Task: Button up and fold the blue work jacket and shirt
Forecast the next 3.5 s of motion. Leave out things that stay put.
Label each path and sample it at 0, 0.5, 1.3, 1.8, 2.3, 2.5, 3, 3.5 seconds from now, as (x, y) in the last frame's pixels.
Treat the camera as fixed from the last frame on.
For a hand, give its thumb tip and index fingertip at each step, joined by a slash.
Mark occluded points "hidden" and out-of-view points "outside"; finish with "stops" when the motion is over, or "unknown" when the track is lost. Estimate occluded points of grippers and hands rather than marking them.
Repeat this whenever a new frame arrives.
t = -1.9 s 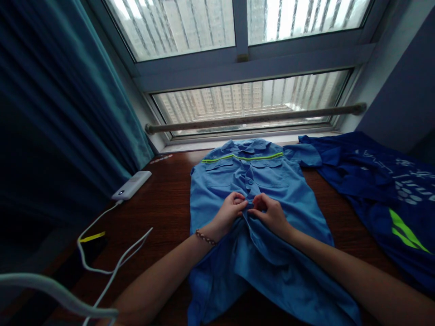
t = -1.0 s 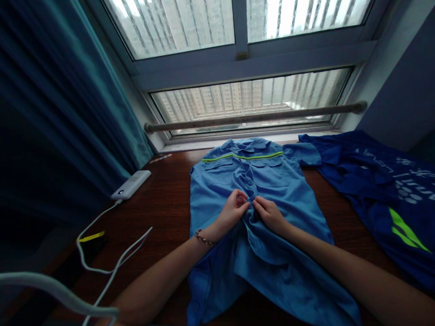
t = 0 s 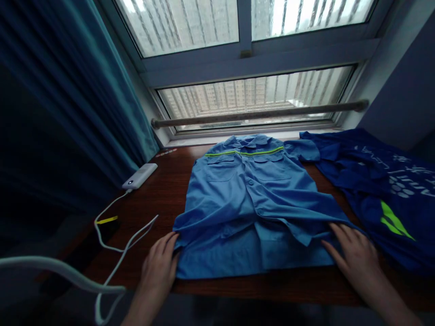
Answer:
left hand: (178, 252)/(182, 237) (177, 242)/(179, 229) (257, 251)/(262, 250) (261, 238)/(261, 235) (258, 238)/(258, 233) (261, 240)/(261, 238) (258, 238)/(260, 240) (256, 240)/(264, 241)
right hand: (324, 243)/(325, 228) (306, 250)/(292, 236) (284, 236)/(277, 230) (265, 233)/(263, 234) (267, 232)/(260, 231) (268, 232)/(261, 230) (271, 230)/(262, 235) (263, 238)/(261, 242)

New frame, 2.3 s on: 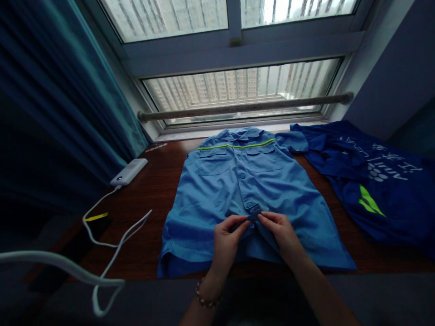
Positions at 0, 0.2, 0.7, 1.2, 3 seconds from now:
left hand: (250, 223)/(250, 219) (252, 224)/(252, 223) (250, 223)/(251, 225) (247, 225)/(255, 225) (177, 264)/(173, 244)
right hand: (257, 217)/(251, 217) (259, 217)/(252, 216) (261, 215)/(253, 220) (254, 223)/(252, 227) (318, 263)/(312, 235)

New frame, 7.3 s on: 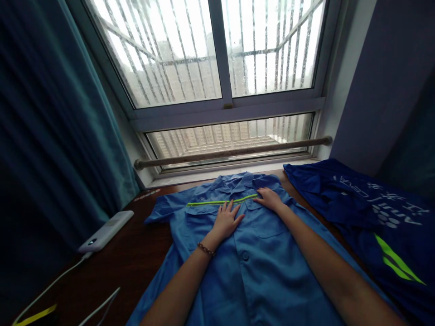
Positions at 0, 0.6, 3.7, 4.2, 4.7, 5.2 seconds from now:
light blue work shirt with neon stripes: (243, 244) (244, 245) (242, 242) (241, 244) (241, 239) (246, 216)
right hand: (255, 195)/(258, 190) (305, 164)/(295, 163) (252, 198)/(253, 191) (272, 175)/(273, 175) (262, 168)/(263, 169) unknown

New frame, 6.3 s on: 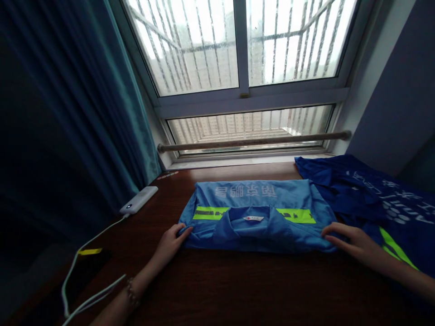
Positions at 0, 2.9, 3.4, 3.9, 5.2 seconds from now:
light blue work shirt with neon stripes: (253, 214) hidden hidden (341, 185) (341, 185)

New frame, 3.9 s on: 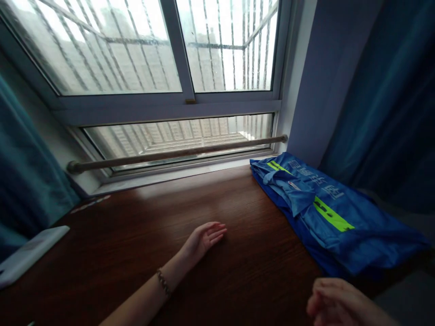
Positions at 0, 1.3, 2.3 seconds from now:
left hand: (214, 224)/(217, 222) (203, 268)/(209, 264) (202, 267)/(207, 265)

